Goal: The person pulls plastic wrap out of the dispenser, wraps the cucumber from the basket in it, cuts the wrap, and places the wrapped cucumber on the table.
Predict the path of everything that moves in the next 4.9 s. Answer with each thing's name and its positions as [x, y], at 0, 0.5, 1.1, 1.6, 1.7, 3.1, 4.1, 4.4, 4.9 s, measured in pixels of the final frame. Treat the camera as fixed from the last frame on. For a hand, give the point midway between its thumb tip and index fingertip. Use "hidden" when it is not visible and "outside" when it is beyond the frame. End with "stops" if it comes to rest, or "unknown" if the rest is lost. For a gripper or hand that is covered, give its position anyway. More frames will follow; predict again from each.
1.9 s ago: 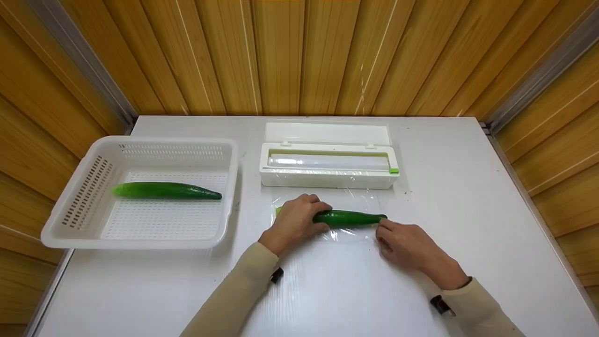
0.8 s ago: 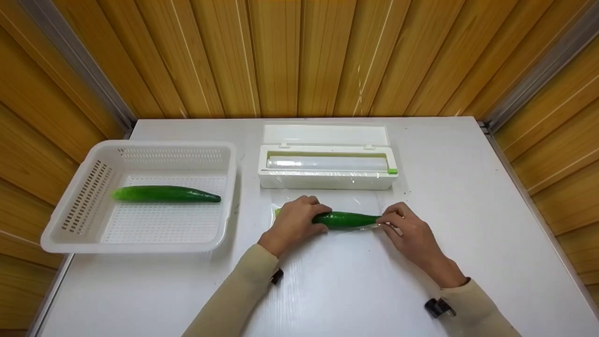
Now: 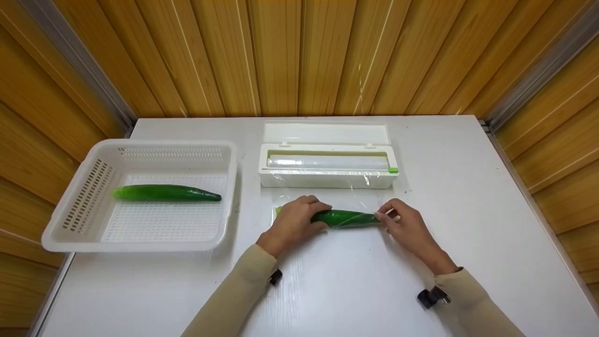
left hand: [334, 219] [305, 223] [284, 228] [286, 232] [284, 233] [285, 234] [284, 233] [283, 225] [290, 232]

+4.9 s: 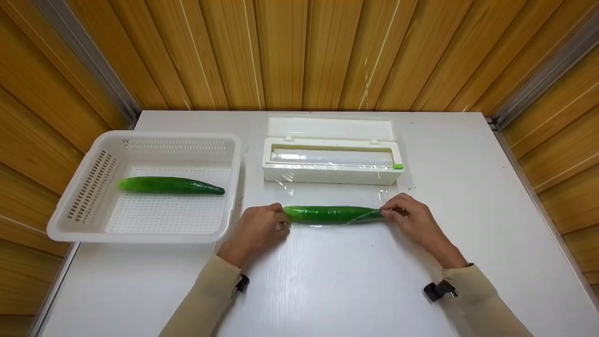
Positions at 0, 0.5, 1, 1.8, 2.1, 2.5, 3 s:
left hand: [293, 227] [292, 220] [294, 217] [297, 220] [297, 217] [298, 215] [298, 208]

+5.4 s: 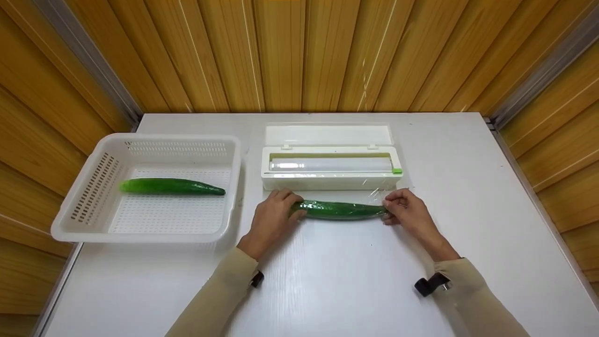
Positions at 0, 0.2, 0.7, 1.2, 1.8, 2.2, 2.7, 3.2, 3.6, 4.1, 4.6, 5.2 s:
clear plastic wrap sheet: [335, 198] [335, 199] [335, 199] [335, 198] [335, 198] [334, 199] [335, 199] [334, 197] [334, 197] [336, 197] [341, 200] [361, 200]
left hand: [309, 210] [309, 210] [309, 210] [304, 210] [305, 210] [303, 211] [303, 209] [304, 209] [302, 210] [330, 191] [382, 175] [397, 171]
right hand: [390, 205] [388, 206] [383, 217] [383, 214] [385, 214] [385, 215] [384, 214] [385, 211] [382, 213] [382, 213] [382, 213] [400, 196]

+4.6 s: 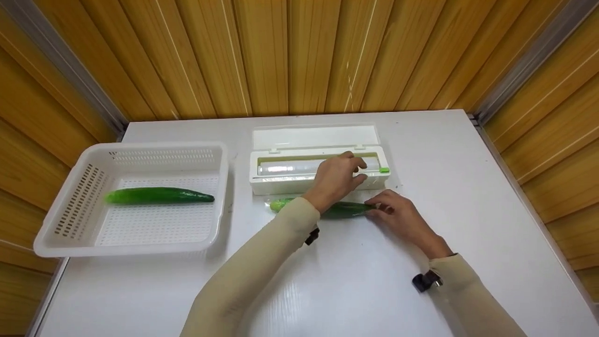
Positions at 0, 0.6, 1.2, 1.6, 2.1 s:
clear plastic wrap sheet: [330, 201] [350, 200] stops
left hand: [370, 175] [384, 170] stops
right hand: [372, 212] [388, 194] [394, 174] [391, 172] [388, 174]

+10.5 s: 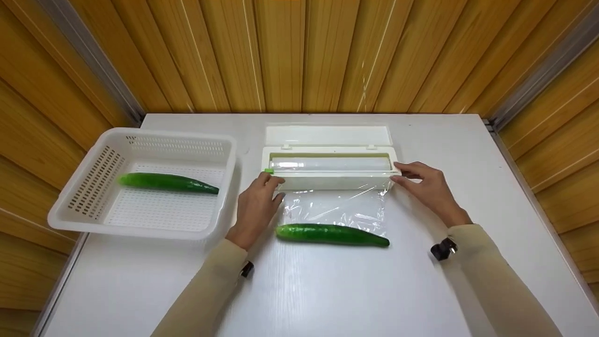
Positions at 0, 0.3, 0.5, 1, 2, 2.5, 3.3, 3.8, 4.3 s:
green cucumber: [332, 234] [332, 234] [332, 234] [328, 232] [332, 223] [330, 221] stops
left hand: [287, 192] [289, 198] [288, 206] [294, 232] [304, 226] stops
right hand: [399, 175] [400, 175] [402, 173] [400, 202] [381, 237] [378, 229] [377, 225] stops

